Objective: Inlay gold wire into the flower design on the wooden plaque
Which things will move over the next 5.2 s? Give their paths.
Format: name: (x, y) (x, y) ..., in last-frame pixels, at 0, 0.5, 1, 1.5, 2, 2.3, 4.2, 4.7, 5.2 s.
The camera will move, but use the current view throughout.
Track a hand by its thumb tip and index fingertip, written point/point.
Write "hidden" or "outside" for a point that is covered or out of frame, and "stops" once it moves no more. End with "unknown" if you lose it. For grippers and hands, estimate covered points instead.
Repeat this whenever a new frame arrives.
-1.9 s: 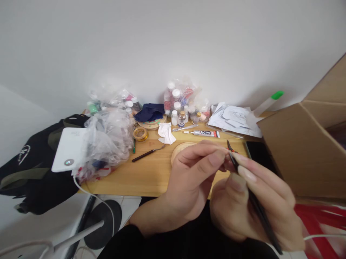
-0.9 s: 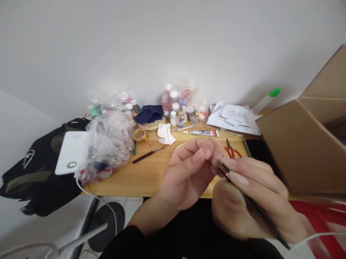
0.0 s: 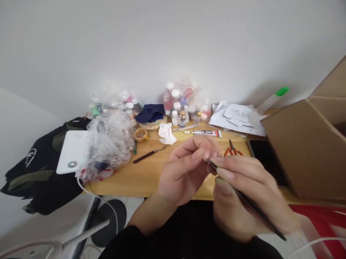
black tweezers: (246, 199) (245, 185) (246, 196) (249, 197) (252, 197) (252, 195) (254, 193) (253, 193) (253, 203)
tiny gold wire piece: (206, 159) (209, 151) (207, 155) (210, 156) (211, 159) (209, 160) (208, 166) (209, 165) (209, 169)
left hand: (207, 149)/(204, 168) (208, 142)/(208, 160) (212, 144)/(205, 162) (212, 148)/(210, 164) (211, 150)/(212, 164) (208, 149)/(211, 164) (212, 149)/(210, 164) (198, 147)/(220, 156) (216, 169)/(211, 165)
right hand: (215, 172)/(213, 176) (217, 165)/(216, 165) (216, 178)/(213, 181) unknown

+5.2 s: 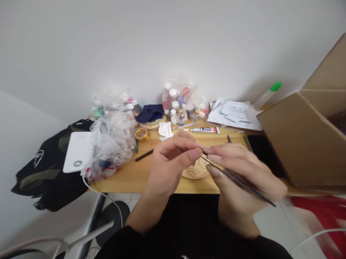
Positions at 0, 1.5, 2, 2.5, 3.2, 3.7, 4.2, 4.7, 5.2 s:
black tweezers: (238, 180) (229, 165) (226, 163) (223, 164) (222, 164) (226, 151) (211, 138) (208, 137) (213, 136)
round wooden plaque with flower design: (194, 163) (194, 163) (194, 163) (194, 163) (194, 163) (194, 163) (194, 163) (192, 161) (191, 156)
right hand: (203, 167)/(212, 162) (216, 158)/(217, 155) (215, 156)/(215, 154) (213, 157)/(213, 154) (212, 158)/(211, 155) (212, 145)/(211, 143) (200, 135)/(198, 134) (197, 135)/(197, 137) (201, 132)/(201, 135)

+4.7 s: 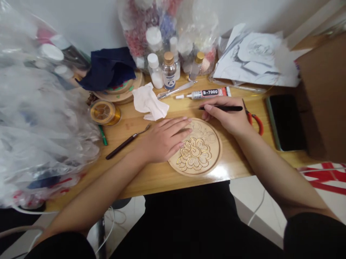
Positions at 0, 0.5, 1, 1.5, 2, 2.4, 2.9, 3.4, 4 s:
black tweezers: (222, 109) (232, 105) (237, 104) (221, 108) (219, 109) (213, 111) (206, 115) (203, 116) (202, 115)
left hand: (183, 142)/(191, 132) (174, 133)/(184, 123) (171, 128)/(176, 122) (169, 125)/(174, 119) (171, 125)/(171, 120) (170, 125)/(173, 118) (165, 125)/(171, 121) (169, 124)/(172, 121) (163, 127)/(172, 117)
right hand: (203, 106)/(201, 108) (211, 100)/(208, 106) (216, 98)/(211, 103) (209, 112)/(204, 106) (210, 109)/(204, 107) (204, 115)/(203, 111) (204, 118)/(200, 113) (205, 120)/(198, 113) (201, 117)/(197, 111)

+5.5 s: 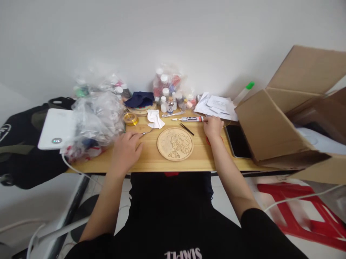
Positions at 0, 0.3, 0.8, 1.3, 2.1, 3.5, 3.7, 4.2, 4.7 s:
long gold wire strand: hidden (232, 121) (212, 158) (194, 159) (179, 156) (184, 152) (187, 151) (181, 149) (191, 137)
left hand: (141, 141)/(143, 136) (153, 148)/(156, 143) (159, 150)/(162, 140) (175, 159)/(178, 145) (167, 142)/(169, 143) (179, 165)/(179, 177) (184, 168)/(184, 178) (175, 161)/(173, 163) (165, 147)/(164, 156)

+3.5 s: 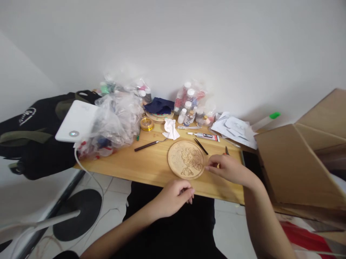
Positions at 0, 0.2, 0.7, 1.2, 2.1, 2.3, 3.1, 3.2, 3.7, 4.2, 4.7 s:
B-7000 glue tube: (207, 136) (207, 136) (207, 136) (207, 136) (219, 129) (230, 125) (216, 135) (218, 132) (220, 135) (210, 141) (205, 144)
small white glue cap: (190, 133) (190, 133) (190, 133) (190, 133) (206, 116) (224, 110) (196, 137) (197, 134) hidden hidden hidden
long gold wire strand: (200, 174) (201, 173) (196, 170) (207, 156) (202, 140) (201, 137) stops
left hand: (193, 189)/(191, 203) (197, 193)/(196, 205) (188, 181)/(184, 182) (180, 164)/(176, 173) (189, 124)/(189, 131) (188, 128)/(188, 134) (208, 137)/(206, 136) (208, 134)/(206, 135) (196, 129)/(196, 134) (185, 138)/(182, 141) (187, 140)/(186, 141)
right hand: (204, 168)/(209, 172) (205, 159)/(206, 161) unknown

